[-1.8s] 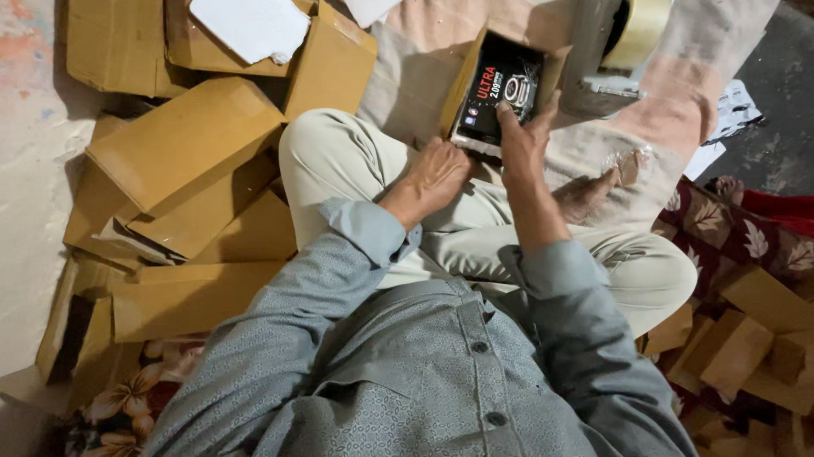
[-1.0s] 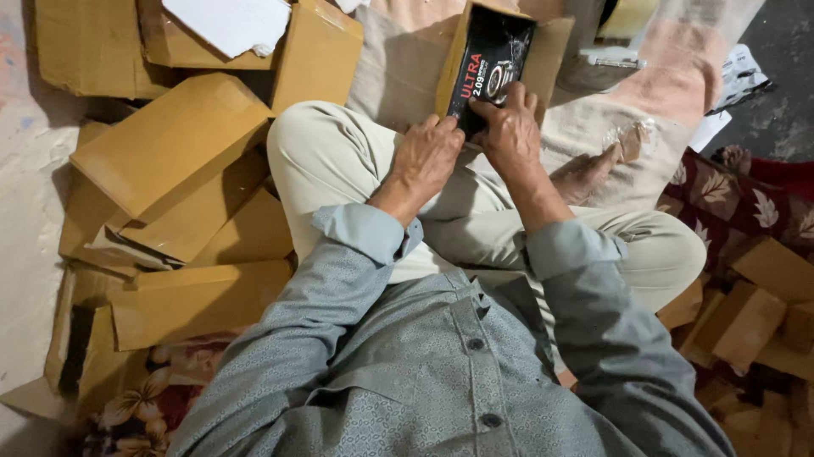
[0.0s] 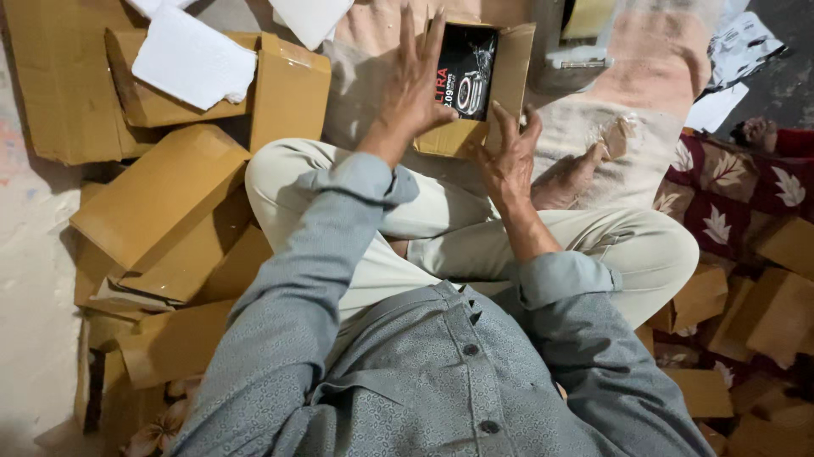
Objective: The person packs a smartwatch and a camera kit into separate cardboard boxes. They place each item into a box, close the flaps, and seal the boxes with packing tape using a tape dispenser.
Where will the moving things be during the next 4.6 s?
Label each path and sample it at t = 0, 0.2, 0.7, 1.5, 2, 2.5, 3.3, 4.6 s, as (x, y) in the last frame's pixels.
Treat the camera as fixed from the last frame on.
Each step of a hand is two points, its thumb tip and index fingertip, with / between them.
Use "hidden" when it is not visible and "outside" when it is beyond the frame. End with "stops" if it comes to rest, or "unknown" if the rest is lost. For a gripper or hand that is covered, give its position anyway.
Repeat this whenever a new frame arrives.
small yellow-brown cardboard box: (471, 91) (473, 92) (469, 83) (482, 55) (485, 47) (478, 55) (480, 43) (455, 104)
left hand: (450, 119)/(435, 14) (460, 113)/(445, 39) (450, 98)/(448, 57) (482, 113)/(493, 42) (516, 71)/(504, 31) (532, 93)/(496, 27) (516, 113)/(489, 30) (449, 163)/(447, 126)
right hand: (474, 148)/(499, 102) (480, 145)/(521, 94) (449, 158)/(477, 109) (603, 38)/(607, 49) (582, 41)/(582, 51) (568, 88)/(564, 102) (545, 109)/(541, 120) (463, 108)/(517, 86)

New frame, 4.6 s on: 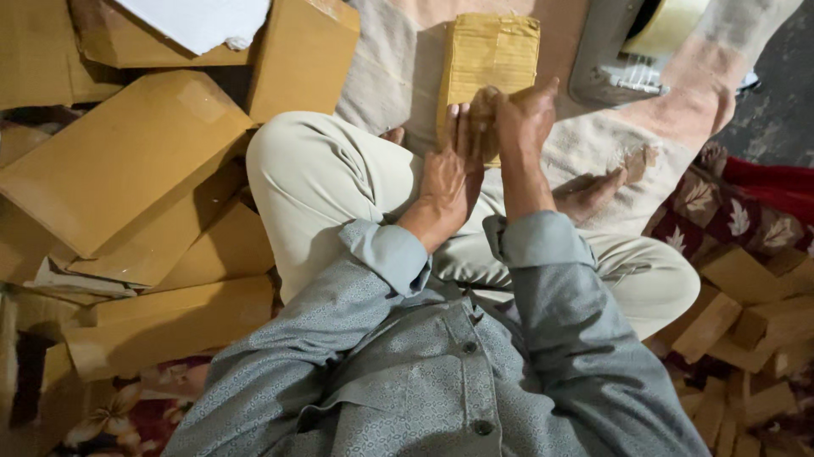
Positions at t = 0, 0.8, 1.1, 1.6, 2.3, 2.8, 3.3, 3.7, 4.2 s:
small yellow-brown cardboard box: (490, 84) (498, 77) (495, 71) (469, 60) (469, 68) (492, 71) (477, 73) (474, 77) (475, 68)
left hand: (472, 155)/(480, 112) (528, 35)/outside (458, 12)/(422, 16) (446, 18)/outside (509, 127)/(539, 51) (514, 136)/(560, 57) (535, 112)/(588, 99) (533, 107)/(566, 77) (548, 136)/(548, 102)
right hand: (494, 88)/(559, 77) (488, 136)/(513, 135) (550, 100)/(569, 88) (530, 44)/(542, 50) (543, 82)/(532, 84) (538, 132)/(548, 122) (649, 77)/(651, 79) (664, 78)/(665, 97) (606, 116)/(606, 126)

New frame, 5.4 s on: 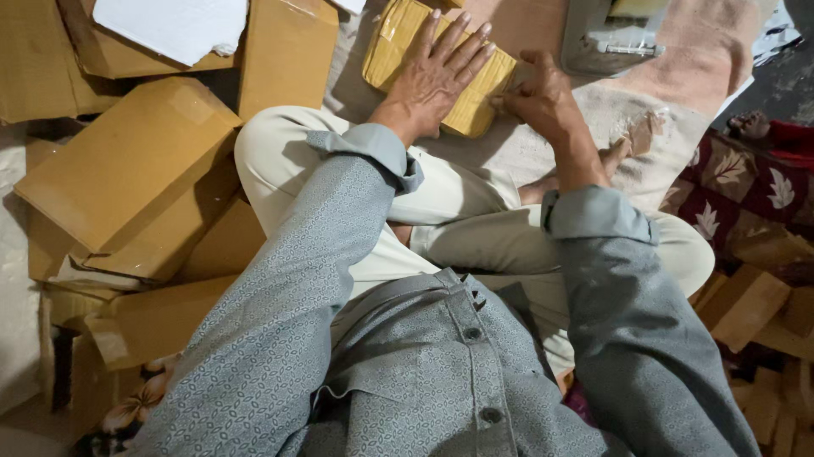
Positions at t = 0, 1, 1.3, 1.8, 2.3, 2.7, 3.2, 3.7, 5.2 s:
small yellow-brown cardboard box: (439, 69) (434, 66) (436, 61) (443, 87) (461, 70) (461, 70) (462, 65) (474, 49) (463, 44)
left hand: (432, 124)/(493, 43) (435, 128)/(487, 37) (450, 114)/(489, 27) (470, 140)/(524, 113) (568, 89)/(567, 81) (563, 97)/(580, 69) (523, 43)/(471, 6) (479, 92)/(531, 68) (506, 68)/(525, 19)
right hand: (497, 100)/(526, 51) (441, 124)/(489, 82) (446, 119)/(487, 76) (515, 177)/(513, 166) (661, 18)/(663, 21) (644, 36)/(641, 47) (584, 84)/(609, 82) (599, 124)/(605, 101) (524, 106)/(550, 87)

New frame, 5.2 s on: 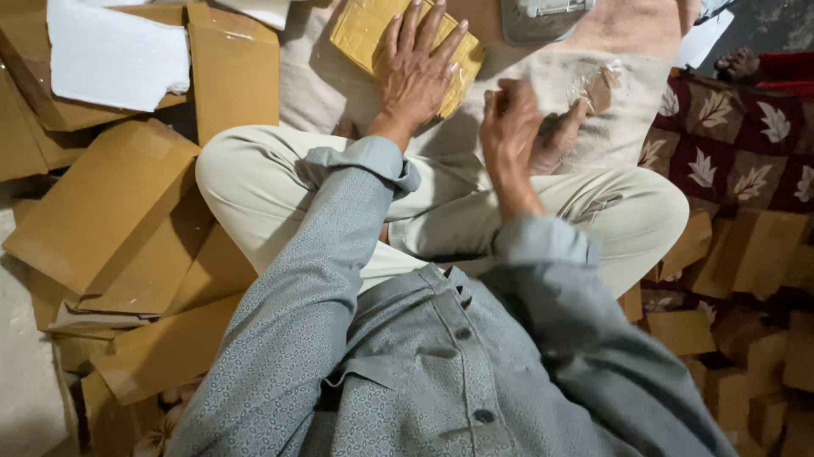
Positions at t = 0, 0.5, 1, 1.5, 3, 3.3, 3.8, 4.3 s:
small yellow-brown cardboard box: (407, 48) (430, 59) (440, 73) (434, 98) (452, 76) (429, 80) (428, 95) (423, 113)
left hand: (458, 65)/(467, 16) (441, 67)/outside (361, 39)/(356, 42) (345, 46)/outside (443, 61)/(439, 34) (440, 47)/(437, 39) (435, 105)/(392, 38) (393, 128)/(399, 52)
right hand: (482, 100)/(504, 77) (461, 90)/(496, 72) (518, 60)/(505, 66) (524, 84)/(513, 44) (464, 69)/(491, 38) (444, 52)/(451, 43) (433, 130)/(478, 51) (461, 149)/(459, 65)

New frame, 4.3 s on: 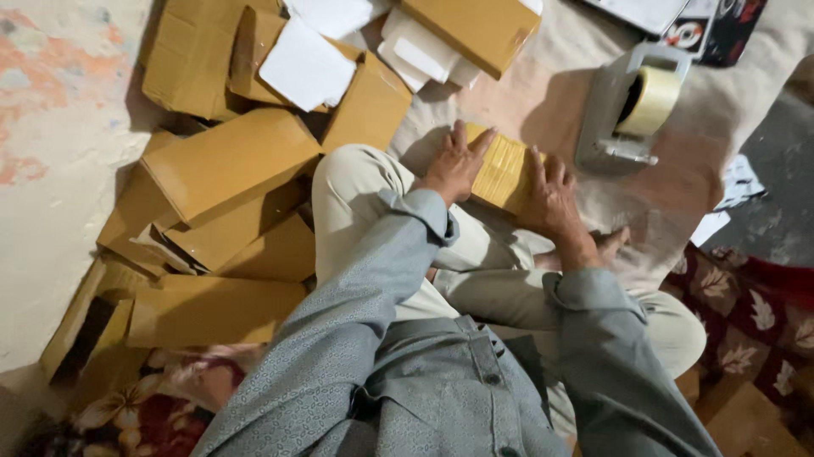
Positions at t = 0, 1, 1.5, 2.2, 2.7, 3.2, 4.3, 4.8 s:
small yellow-brown cardboard box: (501, 171) (490, 274) (655, 263) (778, 400) (778, 400) (778, 400) (778, 400) hidden
white smartwatch box tray with orange strap: (640, 10) (640, 10) (640, 10) (640, 10) (640, 10) outside (510, 172) (489, 166)
black smartwatch box lid: hidden hidden hidden hidden hidden hidden (484, 167) (471, 156)
left hand: (463, 181)/(491, 126) (486, 254)/(459, 190) (488, 238)/(494, 216) (471, 189)/(472, 179) (464, 181)/(462, 182) (457, 176)/(460, 175) (492, 169)/(483, 170) (486, 180)/(470, 178)
right hand: (515, 214)/(536, 148) (525, 205)/(545, 187) (666, 298)/(660, 301) (678, 251)/(687, 241) (552, 62)/(568, 29) (608, 33)/outside (524, 201)/(531, 179) (487, 203)/(497, 181)

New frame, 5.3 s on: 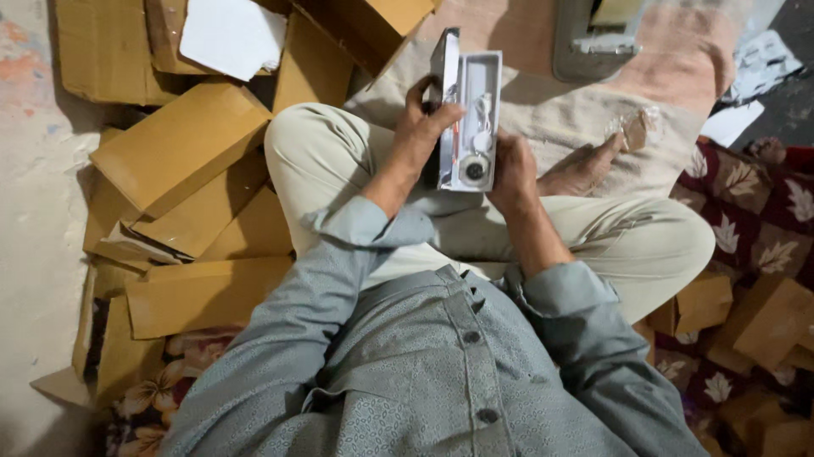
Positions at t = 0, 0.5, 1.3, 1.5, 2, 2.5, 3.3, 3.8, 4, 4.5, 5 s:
white smartwatch box tray with orange strap: (477, 122) (526, 88) (537, 86) (474, 123) (530, 97) (499, 105) (492, 95) (496, 135) (500, 118) (557, 105) (575, 108)
black smartwatch box lid: (445, 108) (456, 50) (409, 68) stops
left hand: (459, 106)/(438, 77) (458, 91)/(445, 12) (489, 79)/(478, 30) (470, 55)/(479, 38) (468, 94)/(470, 66) (438, 81)/(453, 77) (409, 76)/(436, 75) (449, 88)/(449, 117) (430, 81)/(447, 96) (495, 144)/(500, 131) (426, 110)/(392, 56)
right hand: (509, 130)/(481, 127) (542, 113)/(537, 101) (552, 119)/(543, 112) (582, 109)/(570, 85) (542, 107)/(544, 96) (438, 132)/(479, 78) (444, 182)/(441, 134) (541, 128)/(541, 120) (551, 135)/(537, 134) (552, 136)/(560, 120) (594, 120)/(599, 109)

